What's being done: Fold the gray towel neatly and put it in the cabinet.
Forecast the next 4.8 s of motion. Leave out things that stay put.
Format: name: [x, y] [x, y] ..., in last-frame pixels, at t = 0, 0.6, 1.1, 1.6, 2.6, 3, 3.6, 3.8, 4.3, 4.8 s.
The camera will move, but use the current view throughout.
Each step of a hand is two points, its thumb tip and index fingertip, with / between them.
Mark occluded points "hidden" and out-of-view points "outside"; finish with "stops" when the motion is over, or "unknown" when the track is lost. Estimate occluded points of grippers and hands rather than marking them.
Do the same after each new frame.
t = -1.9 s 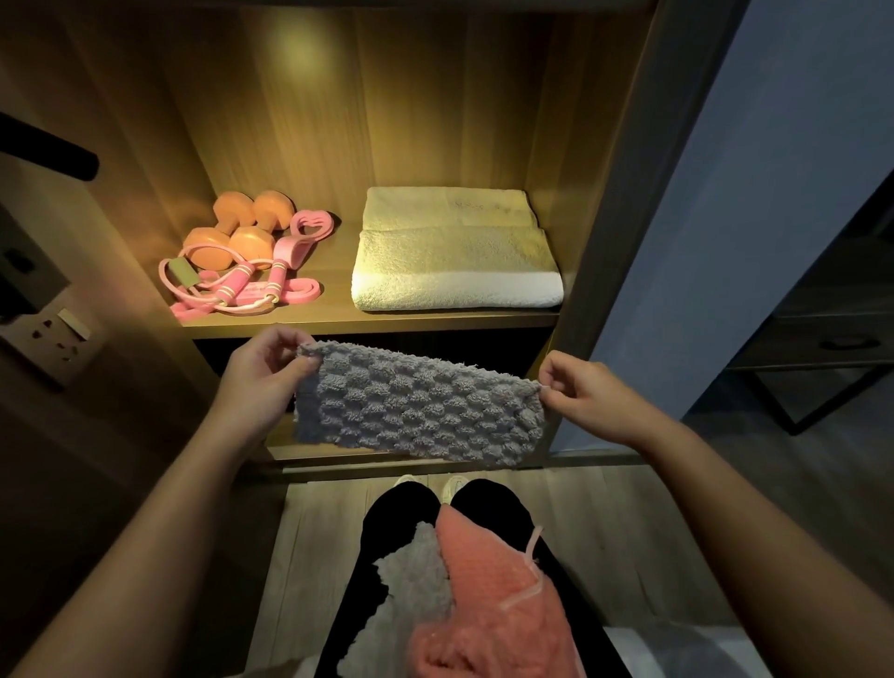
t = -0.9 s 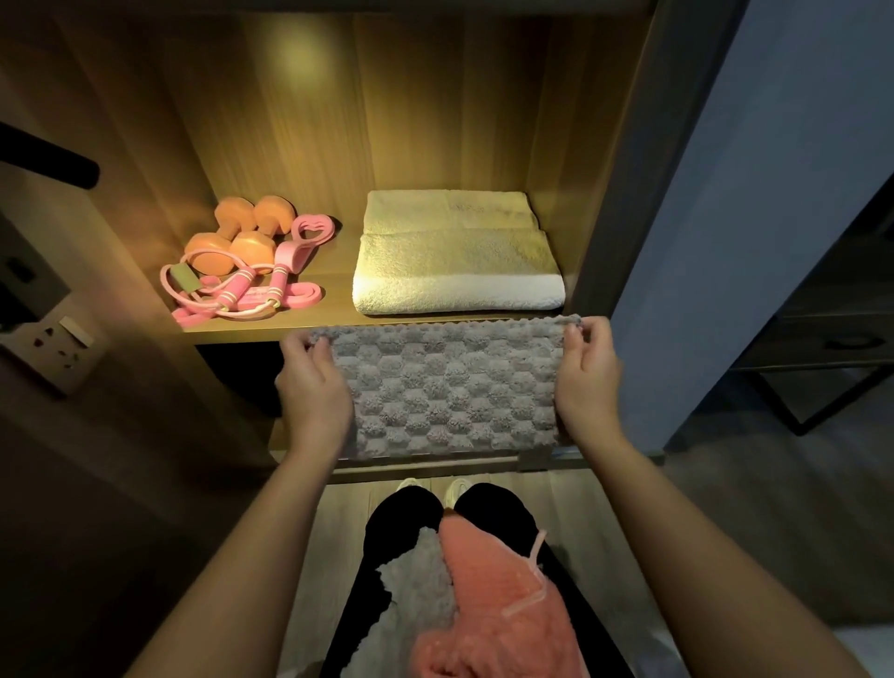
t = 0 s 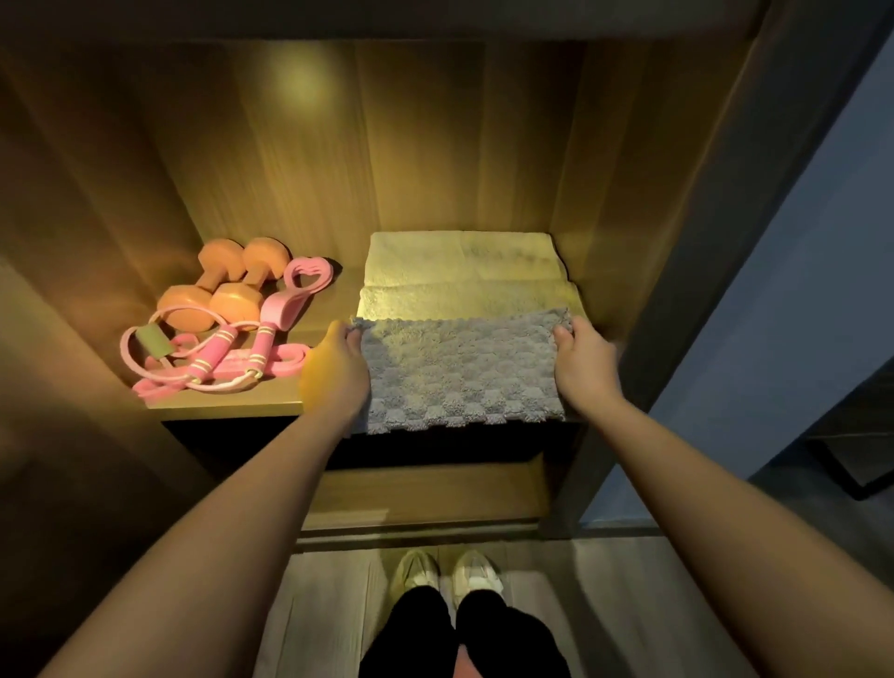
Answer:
gray textured towel: [461, 370] [460, 326] [455, 329] [459, 328] [408, 318] [405, 320] [410, 322] [417, 320] [407, 459] [419, 516]
left hand: [349, 325]/[351, 338] [369, 285]/[351, 278] [452, 316]/[427, 287] [482, 308]/[464, 275] [375, 307]/[380, 317] [363, 311]/[367, 316] [391, 311]/[383, 321] [396, 299]/[396, 295] [336, 423]/[369, 378] [309, 499]/[342, 433]
right hand: [563, 323]/[559, 345] [536, 298]/[547, 303] [536, 301]/[550, 296] [530, 296]/[540, 317] [421, 337]/[429, 279] [422, 324]/[416, 314] [433, 316]/[467, 298] [450, 342]/[458, 306] [486, 486]/[486, 433] [511, 576]/[543, 479]

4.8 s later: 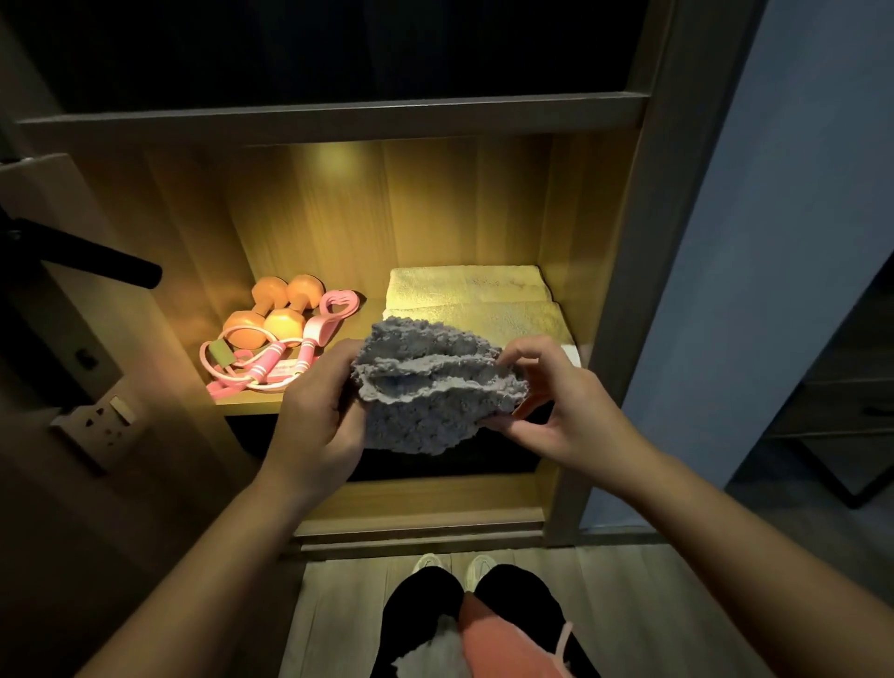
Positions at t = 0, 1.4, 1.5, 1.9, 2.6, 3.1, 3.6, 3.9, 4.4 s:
gray textured towel: [433, 387] [441, 422] [428, 415] [430, 409] [423, 425] [422, 420] [427, 417] [431, 419] [451, 414]
left hand: [374, 379]/[392, 343] [398, 365]/[404, 379] [389, 364]/[398, 378] [388, 371]/[393, 376] [376, 383]/[374, 391] [379, 379]/[377, 388] [399, 375]/[399, 392] [384, 376]/[386, 392] [418, 371]/[419, 386]
right hand: [484, 423]/[498, 364] [487, 419]/[490, 384] [477, 444]/[496, 371] [455, 445]/[485, 397] [468, 457]/[485, 431] [444, 497]/[438, 438] [427, 499]/[430, 486] [441, 486]/[444, 485] [489, 414]/[467, 422]

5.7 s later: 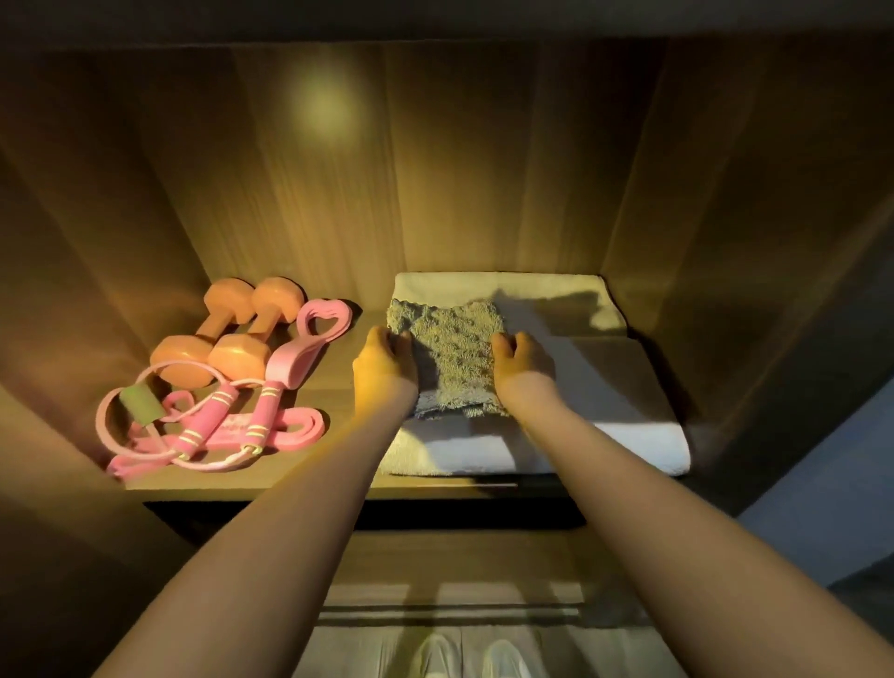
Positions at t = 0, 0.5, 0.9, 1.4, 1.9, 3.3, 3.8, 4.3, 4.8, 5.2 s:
gray textured towel: [450, 358] [442, 290] [444, 288] [445, 293] [440, 300] stops
left hand: [401, 331]/[400, 343] [405, 278]/[395, 270] [407, 273]/[398, 246] [431, 291]/[410, 268] [455, 425]/[420, 371] outside outside outside outside outside
right hand: [498, 331]/[502, 353] [476, 289]/[485, 284] [474, 281]/[478, 251] [455, 302]/[467, 279] [511, 428]/[520, 373] outside outside outside outside outside

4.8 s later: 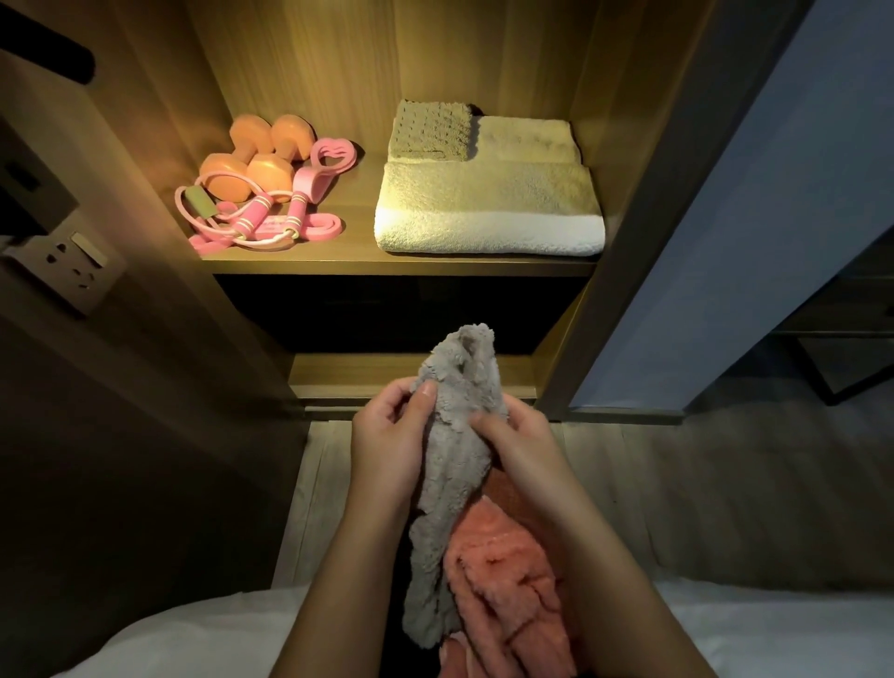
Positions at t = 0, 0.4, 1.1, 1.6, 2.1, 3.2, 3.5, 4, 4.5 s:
gray textured towel: [450, 461] [449, 443] [446, 268] [475, 373] [498, 337] [473, 306] [466, 212] [484, 215] [482, 217]
left hand: [428, 383]/[444, 385] [426, 343]/[436, 356] [412, 184]/[425, 192] [490, 312]/[485, 297] [406, 337]/[410, 331] [360, 232]/[370, 250] [365, 170]/[367, 197] [407, 164]/[398, 182] [479, 188]/[470, 167]
right hand: [466, 411]/[448, 400] [477, 389]/[479, 346] [476, 276]/[481, 272] [529, 218]/[515, 225] [626, 214]/[617, 246] [592, 225]/[595, 250] [572, 173]/[569, 194] [570, 173]/[571, 187] [495, 194]/[496, 170]

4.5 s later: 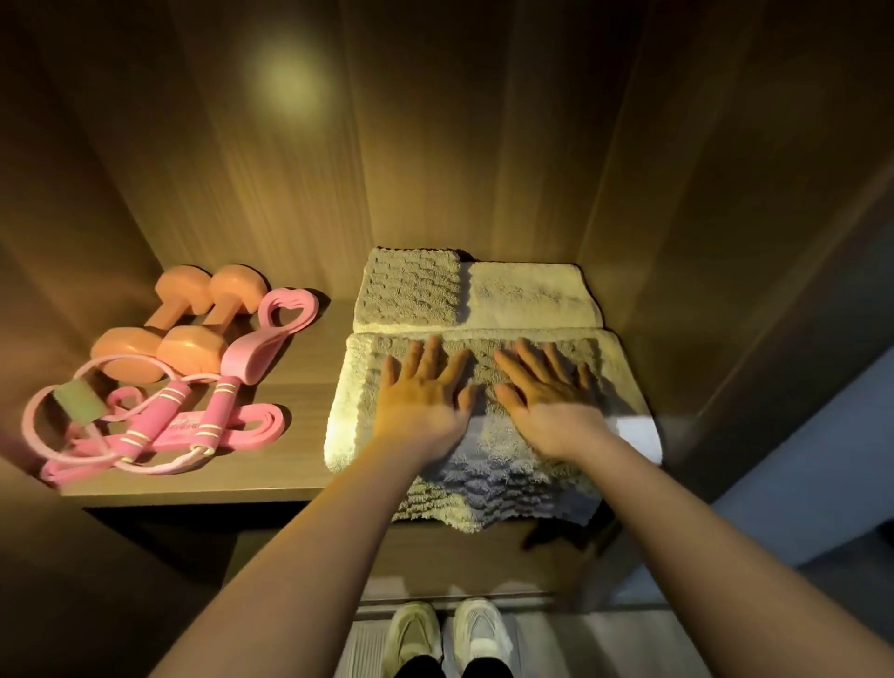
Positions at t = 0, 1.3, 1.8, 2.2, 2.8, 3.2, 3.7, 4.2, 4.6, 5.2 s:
gray textured towel: [482, 426] [484, 454] [494, 448] [491, 417] [485, 387] [480, 385] [521, 656] outside outside outside
left hand: [476, 379]/[462, 340] [385, 547]/[373, 553] [324, 532]/[358, 511] [358, 380]/[353, 402] [386, 334]/[379, 351] [362, 340]/[358, 348] [286, 635]/[302, 617] outside outside outside
right hand: [497, 381]/[497, 344] [591, 544]/[595, 553] [667, 536]/[637, 507] [627, 381]/[649, 421] [583, 350]/[590, 359] [590, 342]/[599, 347] [723, 560]/[729, 528] outside outside outside

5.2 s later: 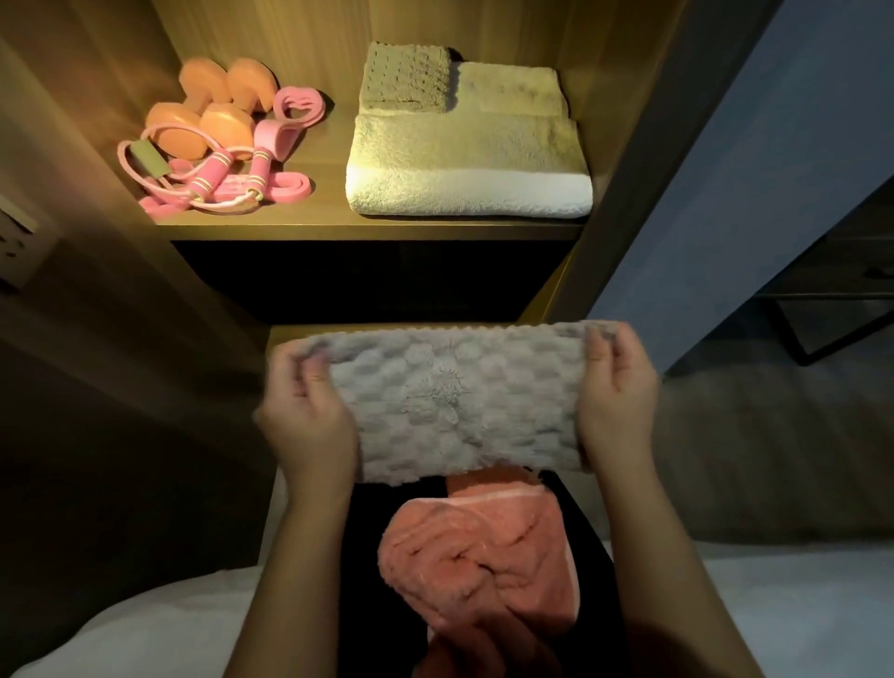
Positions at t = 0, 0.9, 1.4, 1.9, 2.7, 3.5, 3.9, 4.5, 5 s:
gray textured towel: [458, 401] [467, 411] [454, 380] [438, 363] [463, 372] [458, 152] [458, 152] [461, 162] [461, 153]
left hand: [321, 351]/[335, 348] [340, 385]/[352, 368] [311, 328]/[318, 353] [301, 316]/[310, 332] [355, 344]/[352, 365] [352, 130]/[354, 122] [380, 131]/[363, 75] [418, 152]/[397, 123] [477, 162]/[466, 128]
right hand: [588, 331]/[573, 348] [598, 345]/[581, 361] [586, 312]/[585, 341] [562, 323]/[555, 346] [574, 314]/[563, 332] [562, 124]/[557, 118] [543, 113]/[559, 92] [502, 160]/[521, 133] [552, 150]/[552, 164]

